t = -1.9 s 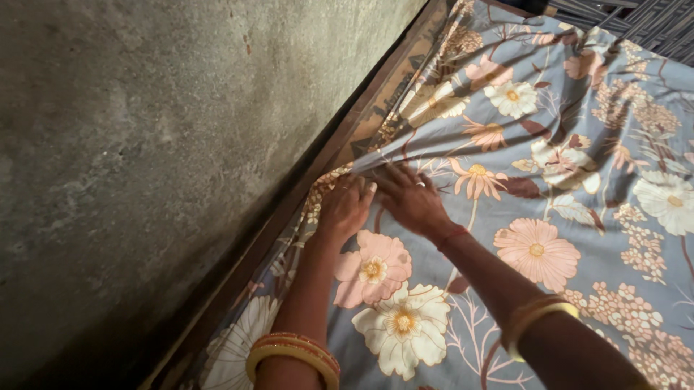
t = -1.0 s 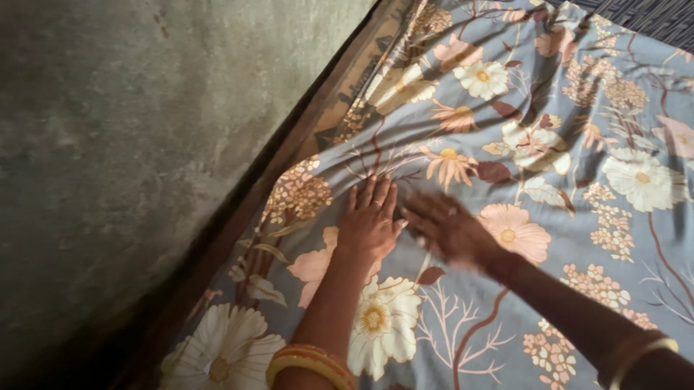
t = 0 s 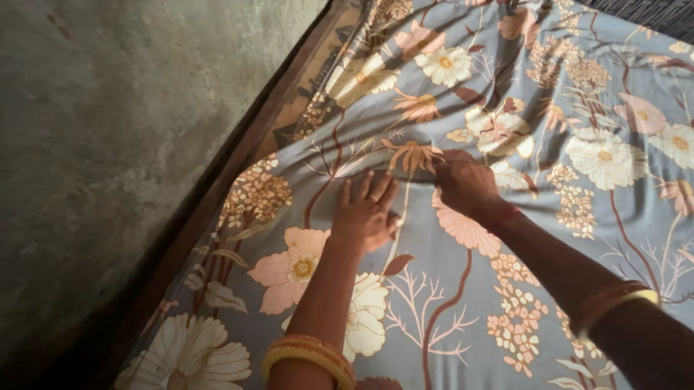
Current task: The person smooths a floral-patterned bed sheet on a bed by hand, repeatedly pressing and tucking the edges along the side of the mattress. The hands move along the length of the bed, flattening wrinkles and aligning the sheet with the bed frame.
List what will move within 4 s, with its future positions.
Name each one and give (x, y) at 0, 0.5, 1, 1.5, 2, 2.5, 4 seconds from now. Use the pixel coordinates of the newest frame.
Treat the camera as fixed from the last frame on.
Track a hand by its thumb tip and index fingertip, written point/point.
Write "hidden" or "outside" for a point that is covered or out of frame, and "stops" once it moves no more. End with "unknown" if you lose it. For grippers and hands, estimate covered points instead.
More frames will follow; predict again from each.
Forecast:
left hand: (396, 218)/(392, 181) (392, 211)/(398, 176) (397, 208)/(396, 175) (396, 209)/(386, 157) (397, 210)/(388, 157) (402, 203)/(404, 160) (388, 259)/(363, 214)
right hand: (445, 181)/(441, 182) (431, 218)/(422, 193) (447, 202)/(437, 172) (413, 228)/(398, 197) (434, 171)/(435, 150) (453, 158)/(450, 137) (383, 199)/(370, 170)

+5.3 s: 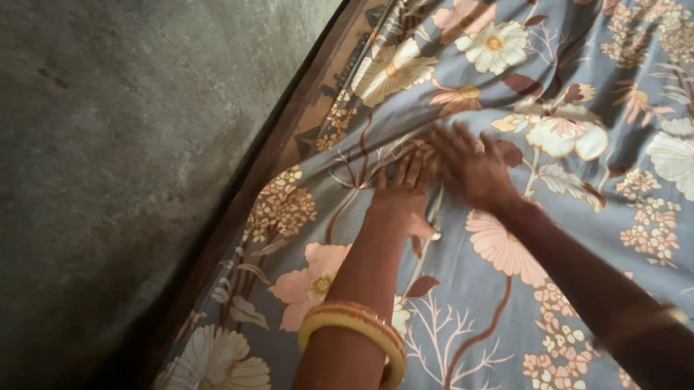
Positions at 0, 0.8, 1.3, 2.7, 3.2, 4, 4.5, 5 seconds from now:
grey floral bed sheet: (502, 190) (511, 187) (508, 187) (492, 163) (495, 157) (504, 149) (507, 134) (504, 143)
left hand: (432, 238)/(426, 162) (417, 174)/(431, 140) (414, 147)/(415, 148) (349, 87)/(333, 97) (335, 93)/(332, 97) stops
right hand: (437, 169)/(432, 137) (444, 172)/(441, 145) (414, 178)/(417, 147) (372, 153)/(365, 128) (375, 156)/(367, 127) (371, 163)/(364, 131) (373, 152)/(362, 121) (381, 109)/(377, 81)

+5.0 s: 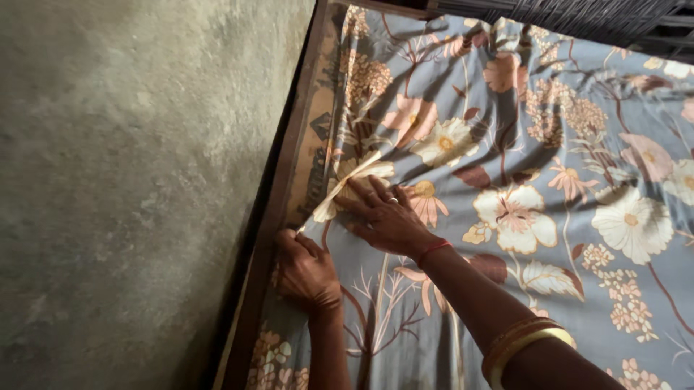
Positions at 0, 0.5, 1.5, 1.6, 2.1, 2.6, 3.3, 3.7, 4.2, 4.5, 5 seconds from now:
grey floral bed sheet: (493, 260) (495, 265) (497, 261) (495, 262) (497, 271) (491, 266) (479, 263) (476, 262) (478, 266) (484, 272) (487, 277)
left hand: (297, 233)/(297, 236) (298, 237)/(296, 237) (296, 236)/(292, 239) (296, 236)/(290, 234) (294, 233)/(287, 238) (297, 226)/(283, 220) (275, 217)/(263, 211) (270, 235)/(252, 228) (269, 237)/(245, 237) (315, 262)/(302, 240) (386, 297)/(373, 259)
right hand: (351, 229)/(339, 198) (350, 231)/(338, 200) (348, 229)/(337, 198) (347, 230)/(336, 199) (344, 211)/(331, 181) (350, 280)/(326, 254) (337, 268)/(321, 251) (314, 241)/(294, 211) (307, 287)/(294, 259) (306, 247)/(288, 227) (401, 304)/(382, 263)

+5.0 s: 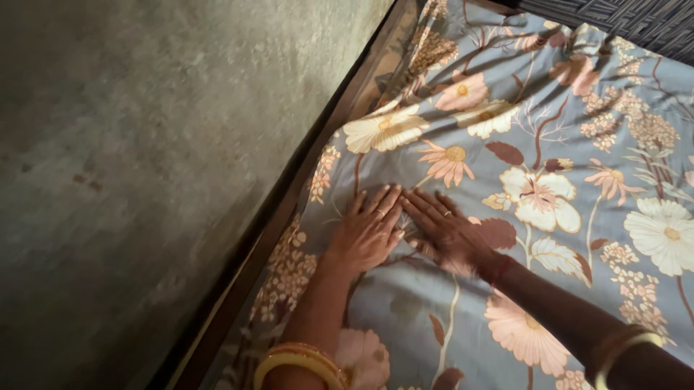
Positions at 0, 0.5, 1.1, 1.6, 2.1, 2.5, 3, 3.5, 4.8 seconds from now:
grey floral bed sheet: (497, 232) (503, 231) (508, 232) (519, 250) (524, 265) (517, 253) (514, 247) (509, 246) (517, 253)
left hand: (401, 233)/(397, 198) (409, 202)/(408, 171) (439, 220)/(433, 183) (455, 226)/(466, 199) (475, 260)/(483, 221) (479, 238)/(484, 206) (452, 217)/(455, 189) (425, 218)/(431, 179) (492, 263)/(515, 237)
right hand: (412, 239)/(404, 198) (423, 204)/(418, 179) (459, 201)/(457, 175) (501, 222)/(501, 200) (494, 286)/(494, 247) (513, 235)/(511, 205) (468, 251)/(458, 225) (446, 256)/(434, 226) (510, 308)/(495, 280)

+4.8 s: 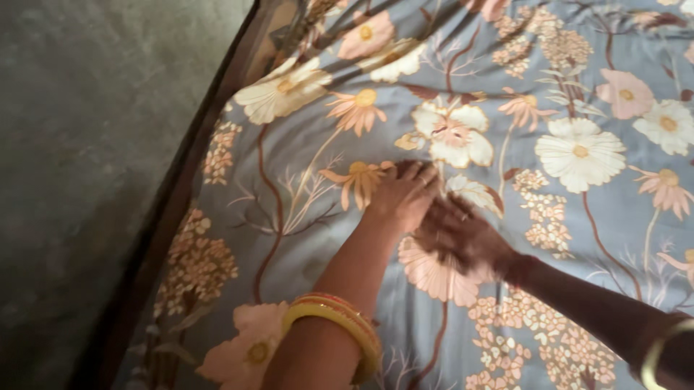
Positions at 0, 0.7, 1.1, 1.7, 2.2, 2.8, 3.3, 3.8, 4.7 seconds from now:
grey floral bed sheet: (436, 195) (437, 189) (423, 188) (424, 187) (420, 190) (435, 185) (431, 186) stops
left hand: (416, 209)/(436, 179) (412, 193)/(403, 165) (406, 203)/(397, 166) (406, 186)/(400, 160) (412, 162)/(417, 123) (414, 138)/(427, 103) (384, 131)/(384, 94) (382, 144)/(392, 110) (380, 105)/(368, 82)
right hand: (431, 249)/(415, 226) (420, 197)/(415, 162) (413, 161)/(408, 129) (393, 173)/(396, 129) (398, 178)/(410, 128) (437, 135)/(444, 105) (418, 132)/(428, 99) (391, 153)/(389, 117) (370, 140)/(368, 107)

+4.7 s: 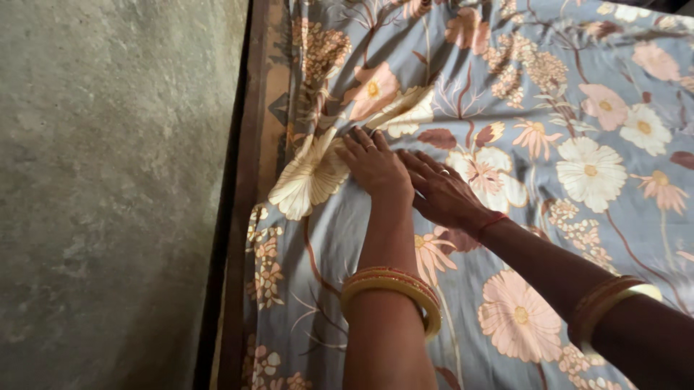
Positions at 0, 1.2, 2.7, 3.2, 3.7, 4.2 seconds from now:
grey floral bed sheet: (472, 227) (446, 215) (450, 204) stops
left hand: (395, 153)/(375, 129) (298, 136)/(295, 134) (312, 131)/(305, 106) (377, 136)/(358, 119) (381, 156)/(364, 119) (366, 149)/(356, 111)
right hand: (404, 198)/(394, 164) (318, 121)/(311, 116) (348, 158)/(336, 129) (379, 133)/(366, 113) (407, 111)/(407, 108) (406, 77)/(405, 76)

